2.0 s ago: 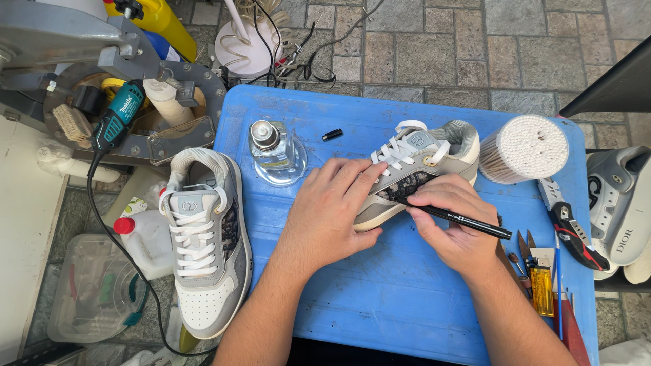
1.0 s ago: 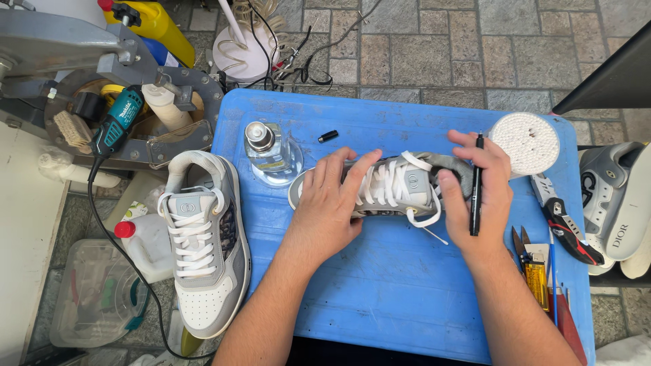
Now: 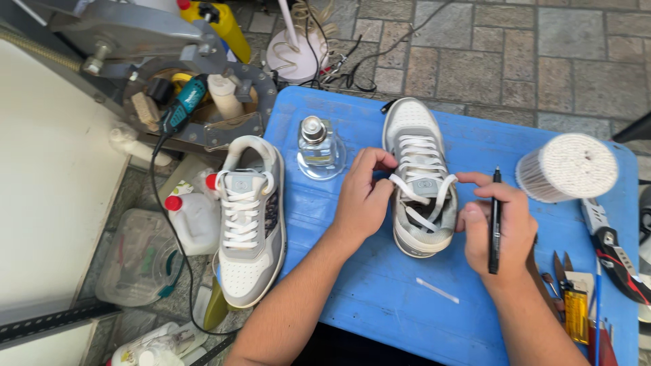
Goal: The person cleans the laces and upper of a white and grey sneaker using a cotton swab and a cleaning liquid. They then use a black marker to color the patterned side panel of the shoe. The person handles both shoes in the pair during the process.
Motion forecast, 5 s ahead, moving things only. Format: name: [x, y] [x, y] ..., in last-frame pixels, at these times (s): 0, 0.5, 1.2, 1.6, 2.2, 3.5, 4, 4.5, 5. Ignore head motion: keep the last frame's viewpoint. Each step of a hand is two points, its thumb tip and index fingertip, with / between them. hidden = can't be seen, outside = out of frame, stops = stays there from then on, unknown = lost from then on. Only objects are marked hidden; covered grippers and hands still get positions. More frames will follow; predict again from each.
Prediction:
white and grey sneaker: [419, 178] [416, 152] [426, 190] [430, 187] [429, 189] [433, 183] [432, 191] stops
black marker pen: [495, 222] [501, 219] [524, 221] [524, 228] [527, 224] [495, 238] [491, 240] [489, 237] [487, 236]
left hand: [394, 182]/[392, 162] [438, 216]/[408, 183] [397, 194]/[388, 185] [390, 174]/[381, 174] [401, 175]/[379, 177] [421, 180]/[391, 182] [416, 174]/[383, 185] stops
right hand: [472, 203]/[484, 192] [478, 200]/[499, 185] [494, 212]/[522, 190] [500, 210]/[500, 187] [483, 208]/[487, 198] [451, 220]/[463, 213] [446, 223]/[457, 215] stops

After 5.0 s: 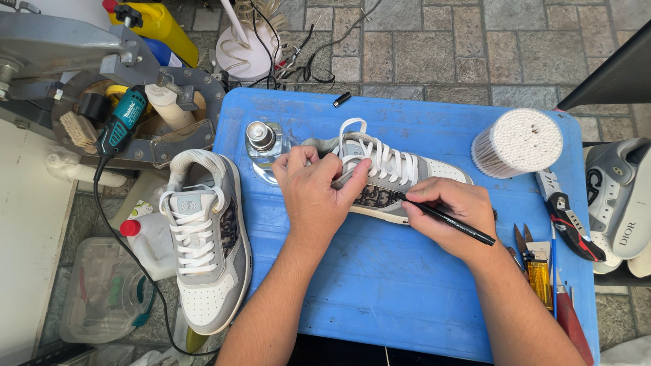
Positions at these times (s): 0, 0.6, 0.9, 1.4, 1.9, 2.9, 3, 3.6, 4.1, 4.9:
black marker pen: [448, 219] [448, 219] [448, 219] [449, 220] [448, 219] [449, 219] [447, 219] [446, 220] [475, 212] [460, 216]
left hand: [369, 165]/[339, 182] [368, 164]/[350, 161] [369, 164]/[350, 161] [368, 164]/[349, 161] [367, 164]/[348, 161] [367, 164]/[345, 162] [367, 164]/[345, 162] [367, 165]/[344, 163] stops
right hand: [406, 207]/[414, 199] [405, 209]/[413, 201] [405, 208]/[413, 200] [405, 208]/[414, 199] [405, 208]/[413, 200] [407, 209]/[415, 201] [407, 208]/[415, 201] [404, 209]/[411, 200] [429, 203]/[436, 192] [416, 208]/[421, 197]

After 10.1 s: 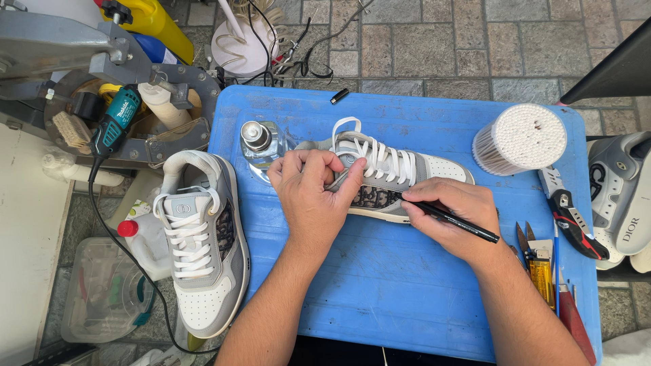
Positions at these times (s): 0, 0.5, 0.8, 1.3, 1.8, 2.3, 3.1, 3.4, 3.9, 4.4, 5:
white and grey sneaker: [384, 179] [383, 179] [382, 180] [383, 181] [378, 187] [378, 188] [365, 193] [367, 185] stops
white and grey sneaker: [202, 242] [202, 242] [202, 242] [202, 242] [202, 242] [202, 242] [202, 242] [192, 222] [200, 244] [391, 253] [474, 224]
black marker pen: [452, 219] [469, 216] [463, 218] [458, 219] [484, 200] [490, 198] [449, 201] [408, 224] [394, 230] [486, 229] hidden
white cotton swab: [384, 357] [384, 357] [384, 357] [384, 357] [384, 357] [290, 350] [145, 341] hidden hidden hidden hidden
left hand: [362, 165]/[338, 168] [361, 164]/[337, 165] [362, 165]/[336, 166] [362, 167]/[337, 168] [361, 192]/[342, 193] [376, 360]/[380, 354] [178, 320]/[141, 304] [234, 233]/[149, 212] [235, 250]/[134, 225] [386, 319]/[323, 218] [426, 247]/[401, 189]
right hand: [405, 206]/[410, 197] [418, 206]/[426, 196] [416, 209]/[424, 200] [412, 210]/[418, 200] [435, 193]/[439, 190] [452, 178]/[456, 176] [417, 180]/[424, 177] [373, 222]/[389, 214] [360, 229]/[381, 220] [506, 257]/[462, 205] [613, 191]/[536, 161]

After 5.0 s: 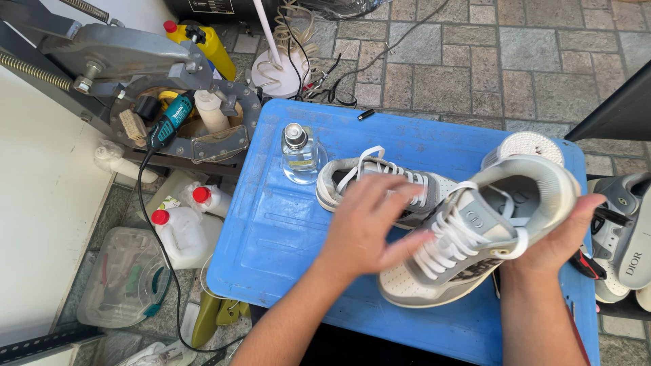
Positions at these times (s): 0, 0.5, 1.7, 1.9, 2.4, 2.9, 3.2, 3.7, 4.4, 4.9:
white and grey sneaker: [392, 185] [392, 201] [225, 232] stops
white and grey sneaker: [478, 234] [496, 232] [430, 207] [432, 208] [420, 189] [414, 184] [408, 190] [411, 191] [402, 187] [407, 186]
black marker pen: hidden hidden [538, 206] [527, 207] [525, 209] [492, 226] [496, 221] [501, 212] [486, 215] [494, 211]
left hand: [432, 235]/[413, 182] [382, 228]/[372, 204] [314, 291]/[279, 245] [401, 284]/[364, 202] [387, 238]/[392, 159] [384, 226]/[399, 144] [383, 233]/[409, 155] [381, 232]/[408, 160] [385, 231]/[409, 158] [389, 231]/[401, 155]
right hand: [604, 207]/[536, 179] [630, 216]/[560, 178] [533, 196]/[523, 174] [523, 196]/[512, 182] [528, 184]/[529, 195] [471, 204]/[458, 195] [462, 204]/[469, 194] [465, 209]/[461, 198] [452, 209]/[458, 196] [456, 204]/[463, 190]

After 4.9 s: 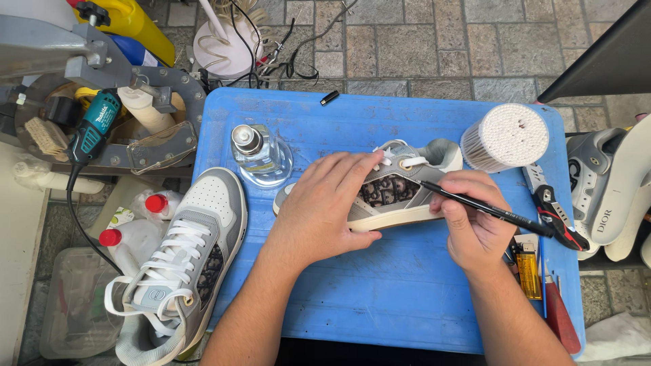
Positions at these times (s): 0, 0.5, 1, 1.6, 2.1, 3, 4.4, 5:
black marker pen: [486, 208] [465, 217] [451, 222] [449, 220] [448, 220] [447, 220] [453, 220] [446, 220]
right hand: [444, 202]/[451, 186] [425, 203]/[434, 191] [411, 206]/[416, 194] [408, 201]/[413, 189] stops

